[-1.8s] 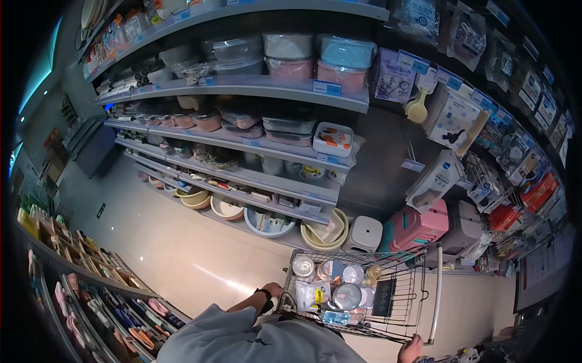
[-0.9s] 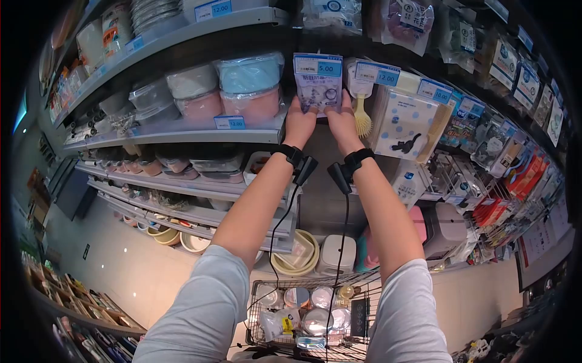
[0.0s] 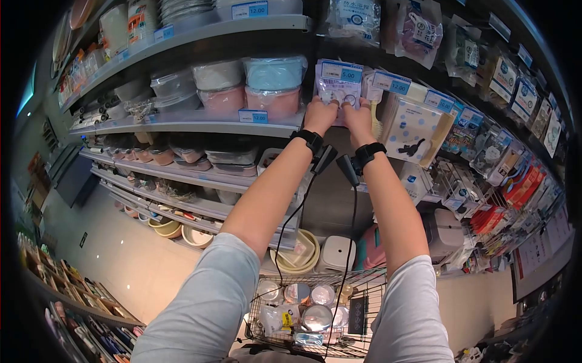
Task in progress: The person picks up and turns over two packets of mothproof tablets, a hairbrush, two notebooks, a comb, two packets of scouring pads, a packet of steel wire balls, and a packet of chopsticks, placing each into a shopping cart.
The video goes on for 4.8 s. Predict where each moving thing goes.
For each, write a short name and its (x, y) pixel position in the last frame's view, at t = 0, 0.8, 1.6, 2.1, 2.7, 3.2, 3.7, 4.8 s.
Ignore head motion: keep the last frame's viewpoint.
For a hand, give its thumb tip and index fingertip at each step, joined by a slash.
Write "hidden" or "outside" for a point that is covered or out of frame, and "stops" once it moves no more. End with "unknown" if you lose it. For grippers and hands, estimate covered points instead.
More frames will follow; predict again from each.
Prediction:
purple mothproof tablet packet: (339, 91) (295, 283) (380, 349) (366, 350) (362, 346) (371, 345) (367, 344) (375, 350)
purple mothproof tablet packet: hidden (275, 277) (328, 344) (330, 348) (312, 336) (290, 330) (261, 332) (279, 355)
left hand: (333, 103)/(322, 101) (280, 282)/(291, 268) (312, 361)/(312, 334) outside/(321, 339) (306, 355)/(307, 333) (277, 344)/(279, 318) (231, 337)/(280, 314) outside/(290, 327)
right hand: (345, 103)/(356, 97) (299, 293)/(311, 280) (381, 358)/(394, 337) (369, 361)/(378, 328) (344, 353)/(386, 325) (353, 351)/(394, 327) (358, 356)/(377, 320) (405, 351)/(365, 323)

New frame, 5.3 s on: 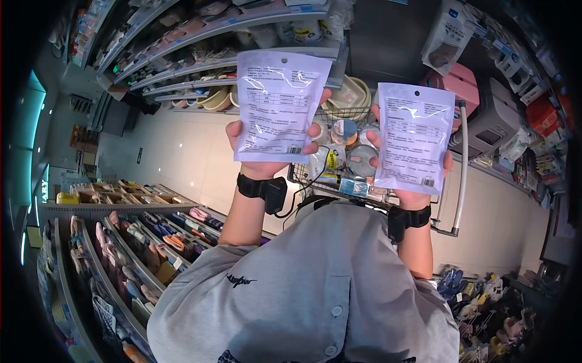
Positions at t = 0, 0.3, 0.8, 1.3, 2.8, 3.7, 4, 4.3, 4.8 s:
purple mothproof tablet packet: (415, 138) (406, 136) (406, 135) (380, 123) (406, 136) (399, 131) (407, 132) (396, 125) (311, 121)
purple mothproof tablet packet: (280, 106) (286, 108) (298, 111) (306, 108) (261, 118) (284, 121) (276, 121) (277, 121) (278, 116)
left hand: (231, 122)/(301, 76) (238, 110)/(305, 81) (281, 122)/(318, 90) (300, 115)/(308, 104) (271, 108)/(299, 99) (261, 114)/(306, 95) (252, 116)/(294, 91) (260, 111)/(298, 98) (277, 116)/(287, 109)
right hand: (461, 152)/(404, 102) (451, 138)/(394, 104) (441, 137)/(393, 108) (396, 136)/(383, 122) (408, 130)/(380, 123) (427, 134)/(388, 105) (430, 133)/(398, 105) (412, 132)/(402, 119) (322, 122)/(320, 118)

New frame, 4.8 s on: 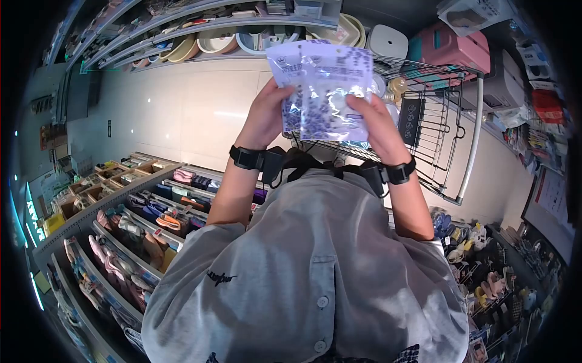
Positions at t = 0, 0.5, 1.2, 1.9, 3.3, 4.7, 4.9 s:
purple mothproof tablet packet: (336, 93) (336, 91) (318, 126) (319, 138) (388, 129) (403, 123) (403, 123)
purple mothproof tablet packet: (286, 83) (308, 75) hidden hidden (382, 107) hidden hidden
wire shopping cart: (382, 118) (382, 118) (382, 118) (382, 118) (382, 118) (391, 107) (383, 107)
left hand: (286, 86)/(297, 73) (253, 57)/(272, 56) (86, 99)/(91, 96) (314, 130)/(322, 123) (375, 106)/(370, 95) (302, 104)/(283, 88) (299, 116)/(279, 108)
right hand: (353, 98)/(346, 88) (335, 95)/(350, 80) (321, 129)/(331, 120) (325, 136)/(325, 128) (383, 129)/(383, 126) (463, 178)/(480, 173) (454, 187)/(461, 188)

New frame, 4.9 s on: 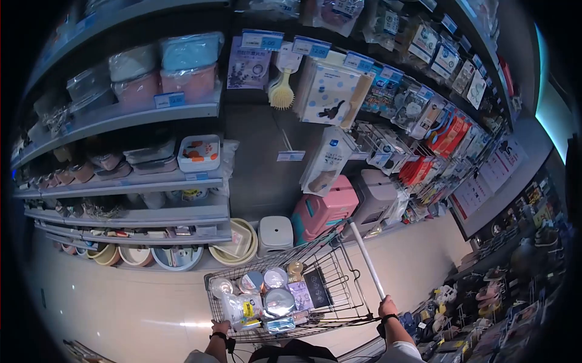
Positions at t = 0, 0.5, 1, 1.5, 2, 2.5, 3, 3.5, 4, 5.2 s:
yellow hairbrush with tag: (284, 83) (284, 83) (284, 83) (284, 83) (292, 87) (300, 155) (322, 281) (345, 288) (343, 287) (305, 280)
wire shopping cart: (291, 290) (301, 291) (316, 281) stops
left hand: (229, 324)/(209, 320) (239, 319)/(226, 318) (260, 223)/(253, 207) (281, 78)/(276, 72) (288, 80)/(294, 81) (304, 133)/(303, 130) (337, 271)/(330, 260) (359, 293)/(356, 278) (345, 290)/(349, 281) (338, 284)/(331, 275)
right hand: (380, 303)/(387, 298) (392, 303)/(396, 300) (389, 273)/(386, 262) (291, 90)/(299, 78) (290, 83)/(295, 82) (302, 155)/(298, 154) (350, 262)/(340, 253) (360, 290)/(358, 285) (370, 295)/(368, 287) (360, 284)/(348, 282)

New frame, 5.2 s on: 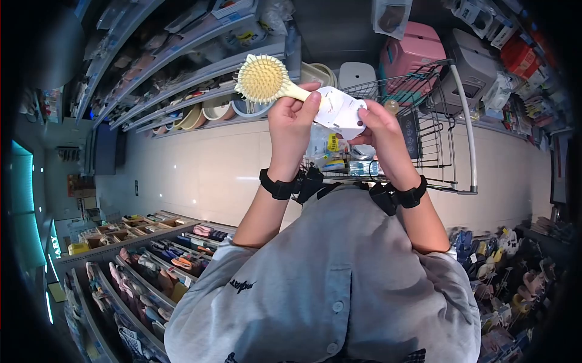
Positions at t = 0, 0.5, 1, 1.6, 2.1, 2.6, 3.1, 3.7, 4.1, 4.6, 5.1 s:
yellow hairbrush with tag: (296, 93) (312, 106) (312, 102) (296, 105) (296, 106) (295, 106) (291, 104) (278, 116) (347, 135) (376, 114) (374, 115)
left hand: (317, 96)/(318, 85) (334, 119)/(337, 107) (330, 116)/(334, 107) (307, 106)/(310, 107) (305, 106)/(307, 116) (290, 105)/(304, 99) (284, 104)/(293, 95) (284, 115)/(280, 122) (349, 138)/(345, 139) (376, 110)/(375, 114) (374, 111)/(374, 114)
right hand: (361, 110)/(350, 106) (338, 133)/(342, 112) (338, 132)/(334, 123) (351, 122)/(326, 131) (344, 126)/(323, 136) (342, 130)/(327, 139) (338, 136)/(325, 147) (310, 147)/(305, 148) (346, 148)/(345, 150) (386, 118)/(387, 118) (382, 124)/(383, 127)

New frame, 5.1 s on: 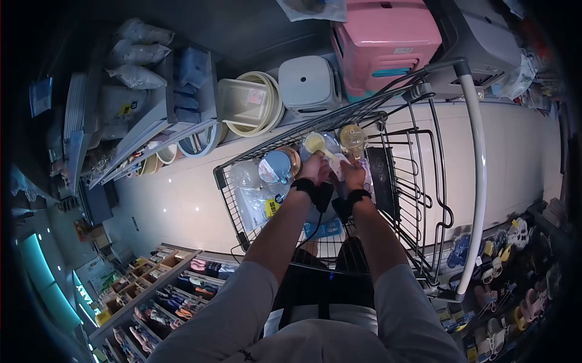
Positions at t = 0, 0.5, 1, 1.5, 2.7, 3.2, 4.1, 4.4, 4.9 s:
yellow hairbrush with tag: (326, 153) (315, 162) (315, 162) (315, 162) (315, 162) hidden hidden hidden hidden
polka-dot cat notebook: hidden hidden hidden hidden hidden (126, 326) outside outside (173, 356)
polka-dot cat notebook: hidden hidden hidden hidden hidden (101, 315) (104, 335) (117, 332) (129, 339)
left hand: (322, 152)/(325, 156) (207, 208)/(220, 197) unknown
right hand: (342, 161)/(345, 160) (355, 211)/(352, 205) unknown

